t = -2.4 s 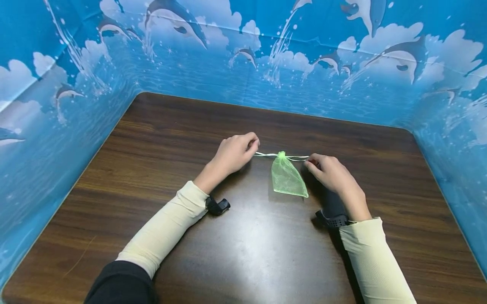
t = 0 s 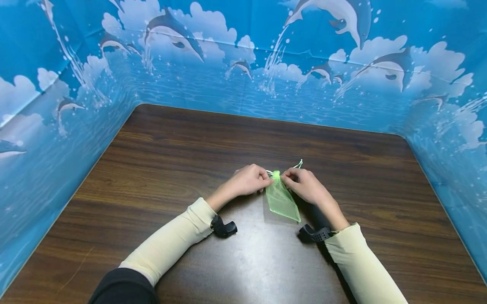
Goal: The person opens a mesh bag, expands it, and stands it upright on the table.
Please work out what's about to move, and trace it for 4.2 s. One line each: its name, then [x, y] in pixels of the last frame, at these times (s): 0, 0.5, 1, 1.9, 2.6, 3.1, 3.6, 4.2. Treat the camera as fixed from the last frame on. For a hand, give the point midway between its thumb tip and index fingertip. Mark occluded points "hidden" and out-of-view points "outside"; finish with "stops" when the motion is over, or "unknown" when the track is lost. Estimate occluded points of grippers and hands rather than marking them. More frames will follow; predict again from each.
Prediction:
green mesh drawstring bag: [280, 198] [272, 192] [271, 190] [273, 188] stops
left hand: [265, 185] [265, 174] [265, 172] [263, 168] stops
right hand: [276, 179] [276, 176] [278, 172] [282, 171] stops

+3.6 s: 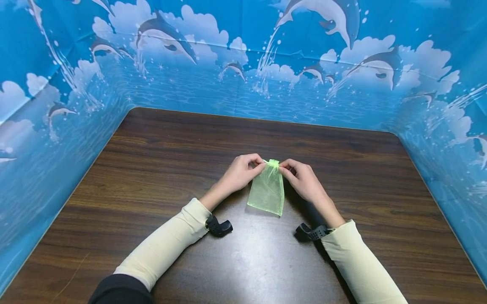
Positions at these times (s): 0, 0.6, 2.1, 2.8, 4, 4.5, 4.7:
green mesh drawstring bag: [268, 189] [271, 188] [271, 185] [271, 184] stops
left hand: [260, 166] [259, 167] [260, 162] [258, 162] [255, 158] [258, 160] [258, 161]
right hand: [273, 169] [276, 168] [275, 167] [276, 164] [281, 162] [277, 163] [277, 165]

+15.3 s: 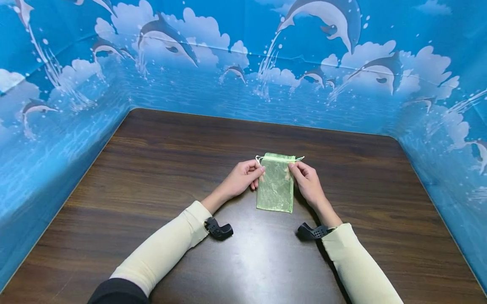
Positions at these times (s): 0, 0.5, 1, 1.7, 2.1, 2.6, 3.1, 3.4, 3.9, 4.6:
green mesh drawstring bag: [276, 182] [275, 185] [275, 182] [285, 196] [290, 200] [291, 197] [280, 181] [278, 182] [283, 184] [277, 178]
left hand: [260, 174] [259, 174] [259, 172] [261, 175] [264, 193] [263, 190] [259, 172] [258, 175] [262, 179] [258, 171]

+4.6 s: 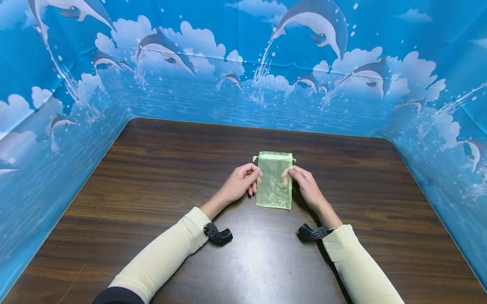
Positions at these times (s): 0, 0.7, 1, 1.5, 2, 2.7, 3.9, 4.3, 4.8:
green mesh drawstring bag: [275, 181] [275, 182] [274, 182] [272, 188] [272, 189] [263, 188] [260, 190] [261, 186] [269, 188]
left hand: [256, 175] [259, 180] [257, 175] [261, 183] [259, 184] [262, 188] [262, 189] [260, 184] [262, 185]
right hand: [281, 173] [279, 174] [279, 175] [272, 176] [261, 186] [262, 187] [262, 189] [268, 185] [267, 185]

